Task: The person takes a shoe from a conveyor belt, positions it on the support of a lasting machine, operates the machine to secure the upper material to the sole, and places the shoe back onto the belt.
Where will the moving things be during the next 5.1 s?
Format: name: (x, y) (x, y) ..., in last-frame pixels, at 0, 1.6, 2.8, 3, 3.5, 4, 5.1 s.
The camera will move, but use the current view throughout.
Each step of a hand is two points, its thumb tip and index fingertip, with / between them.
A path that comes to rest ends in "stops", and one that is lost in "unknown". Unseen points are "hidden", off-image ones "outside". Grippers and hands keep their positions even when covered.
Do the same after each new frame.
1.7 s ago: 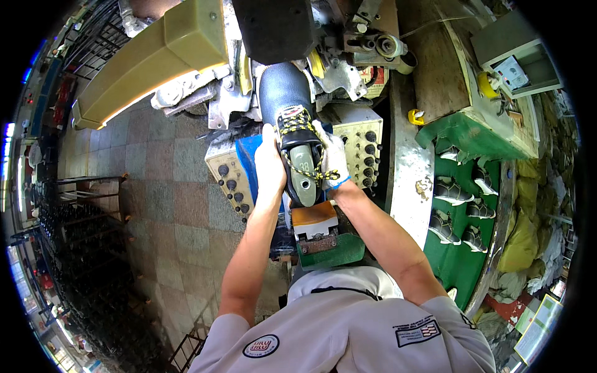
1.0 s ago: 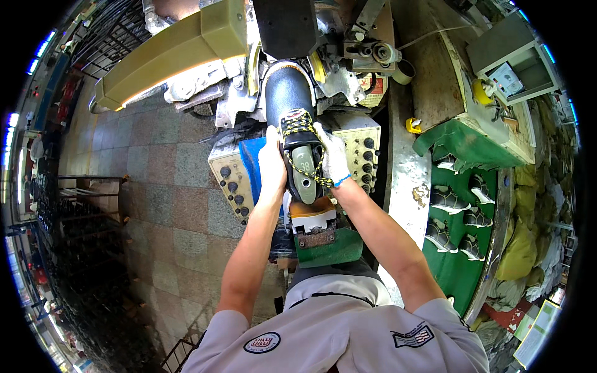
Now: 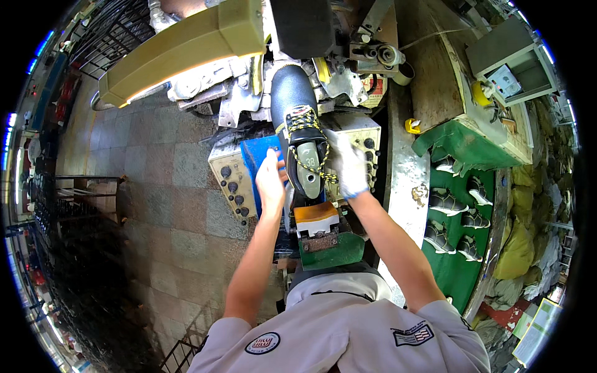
black shoe with yellow laces: hidden (388, 219) (438, 276) stops
black shoe with yellow laces: (438, 239) (438, 239) (450, 236) (431, 209) (332, 159) (299, 130) (300, 129)
left hand: (272, 155)/(280, 157) (415, 214)/(407, 199) (427, 209)/(419, 197) (418, 178)/(411, 171) (287, 143)/(277, 132) (267, 131)/(291, 133) (273, 142)/(289, 144)
right hand: (343, 136)/(330, 140) (441, 215)/(420, 198) (452, 242)/(445, 228) (438, 214)/(421, 202) (349, 147)/(332, 143) (315, 119)/(305, 119) (326, 127)/(316, 127)

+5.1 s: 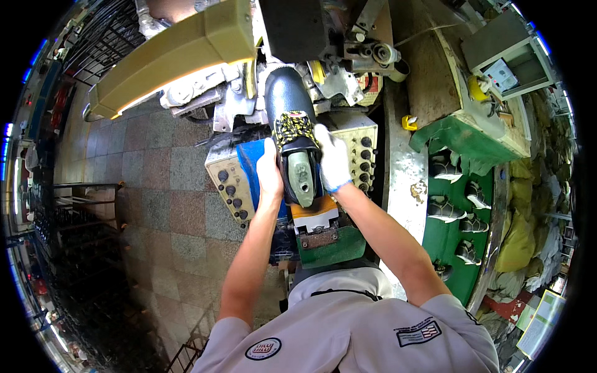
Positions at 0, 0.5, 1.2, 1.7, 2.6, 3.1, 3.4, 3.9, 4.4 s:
black shoe with yellow laces: hidden hidden (348, 216) (449, 228) (405, 224) (398, 220) (394, 218) (401, 205) (403, 194)
black shoe with yellow laces: (440, 270) (440, 270) (440, 270) (440, 270) (440, 279) (465, 272) (463, 272) (425, 244) (417, 224)
left hand: (268, 146)/(285, 146) (309, 214)/(294, 207) (365, 263)/(330, 226) (434, 266)/(442, 230) (401, 223)/(400, 218) (392, 218)/(392, 213) (386, 217)/(385, 211) (392, 204)/(388, 198) (386, 192)/(380, 182)
right hand: (321, 129)/(312, 129) (397, 184)/(389, 178) (374, 252)/(370, 191) (461, 227)/(450, 224) (434, 278)/(436, 278) (457, 272)/(460, 273) (454, 271)/(459, 272) (420, 244)/(419, 244) (428, 228)/(425, 236)

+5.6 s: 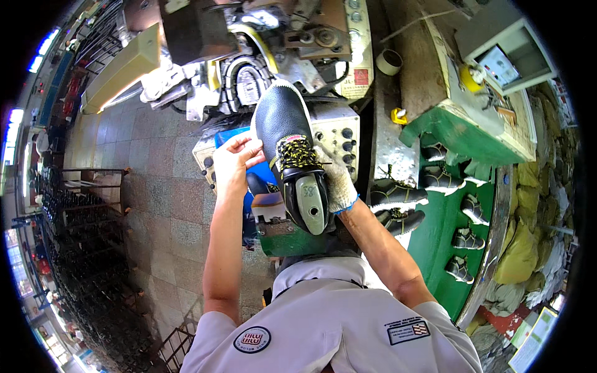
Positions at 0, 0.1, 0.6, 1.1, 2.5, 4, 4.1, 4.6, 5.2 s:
black shoe with yellow laces: (261, 186) (261, 186) hidden hidden (249, 193) (424, 294) stops
black shoe with yellow laces: (292, 154) (279, 145) (262, 123) (258, 122) (277, 120) stops
black shoe with yellow laces: (459, 270) (459, 270) (459, 270) (459, 270) (459, 270) (458, 276) (456, 281) (452, 253) (317, 170)
left hand: (259, 142)/(255, 134) (245, 138)/(241, 126) (239, 130)/(263, 127) (232, 120)/(258, 122) (268, 200)/(257, 196) (261, 149)/(249, 140) (260, 153)/(249, 145) (221, 170)/(217, 166) (284, 145)/(282, 147)
right hand: (316, 147)/(300, 143) (300, 137)/(286, 133) (278, 115)/(272, 114) (275, 112)/(267, 112) (361, 182)/(358, 173) (453, 270)/(445, 277) (454, 275)/(448, 279) (443, 258)/(443, 245) (339, 165)/(325, 158)

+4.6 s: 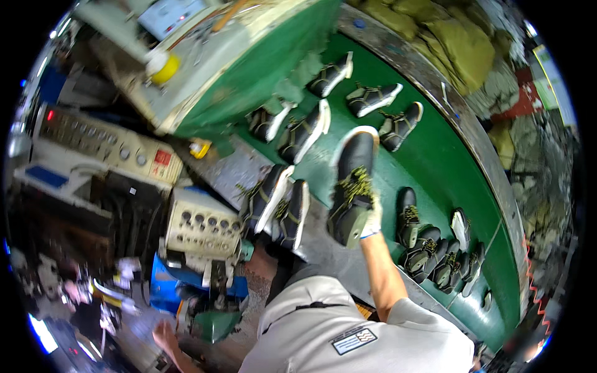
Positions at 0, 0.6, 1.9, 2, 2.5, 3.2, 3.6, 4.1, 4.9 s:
black shoe with yellow laces: (149, 271) (149, 271) (149, 271) (149, 271) (149, 271) (175, 358) (181, 324) (280, 268) (394, 218)
black shoe with yellow laces: (354, 186) (152, 310) (130, 304) (131, 302) (137, 307) (137, 307) (137, 307) (137, 307) hidden
left hand: (163, 321)/(162, 320) (151, 296)/(153, 294) (137, 304)/(145, 290) (139, 302)/(146, 289) (203, 295)/(194, 293) (198, 361)/(195, 343) (174, 326)/(177, 309) (251, 238)/(265, 228) (293, 223)/(292, 224)
right hand: (363, 190)/(347, 181) (164, 286)/(163, 283) (135, 280)/(140, 281) (136, 280)/(141, 281) (176, 257)/(172, 253) (176, 303)/(179, 287) (180, 294)/(176, 287) (281, 262)/(273, 217) (396, 153)/(413, 157)

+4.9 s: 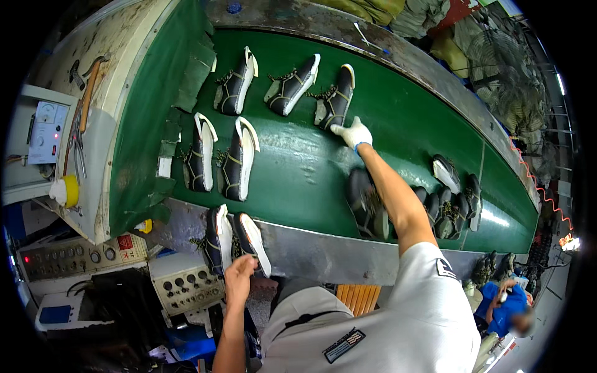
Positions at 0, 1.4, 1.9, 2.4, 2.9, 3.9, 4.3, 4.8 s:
black shoe with yellow laces: hidden hidden hidden hidden hidden hidden (231, 338) (212, 372)
black shoe with yellow laces: (336, 99) (176, 364) (169, 364) (168, 372) (168, 370) outside stops
left hand: (251, 260)/(252, 257) (169, 371)/(165, 368) (177, 369)/(174, 360) (175, 372)/(171, 362) (175, 366)/(170, 356) (236, 319)/(228, 320) (240, 351)/(237, 355) outside
right hand: (333, 128)/(357, 119) (171, 360)/(169, 351) (164, 359)/(162, 348) (162, 363)/(150, 350) (161, 359)/(158, 349) (194, 322)/(194, 310) (187, 342)/(184, 327) outside

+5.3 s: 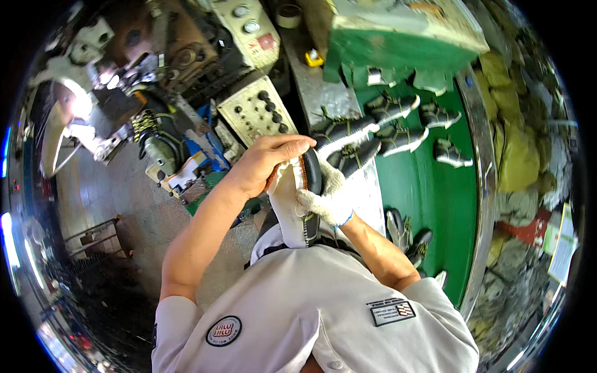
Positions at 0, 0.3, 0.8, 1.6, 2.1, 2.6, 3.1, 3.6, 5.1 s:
black shoe with yellow laces: (297, 191) (310, 195) (319, 184) (417, 220) (417, 220) hidden hidden hidden hidden
black shoe with yellow laces: (157, 138) (157, 138) (157, 138) (157, 138) hidden hidden hidden hidden (191, 189)
black shoe with yellow laces: (403, 139) (403, 139) (403, 139) (402, 144) (345, 122) (190, 139) (167, 122) (168, 122) (192, 117)
left hand: (302, 144)/(313, 145) (342, 160)/(346, 150) (365, 152)/(367, 135) (294, 185)/(293, 184) (289, 103)/(290, 100) (165, 143)/(161, 136) (157, 136)/(166, 129) (149, 129)/(169, 128) (208, 197)/(191, 192)
right hand: (299, 194)/(304, 150) (329, 195)/(330, 152) (352, 173)/(356, 140) (393, 141)/(394, 145) (362, 127)/(339, 118) (204, 124)/(202, 119) (172, 108)/(172, 110) (175, 105)/(172, 111) (261, 133)/(262, 128)

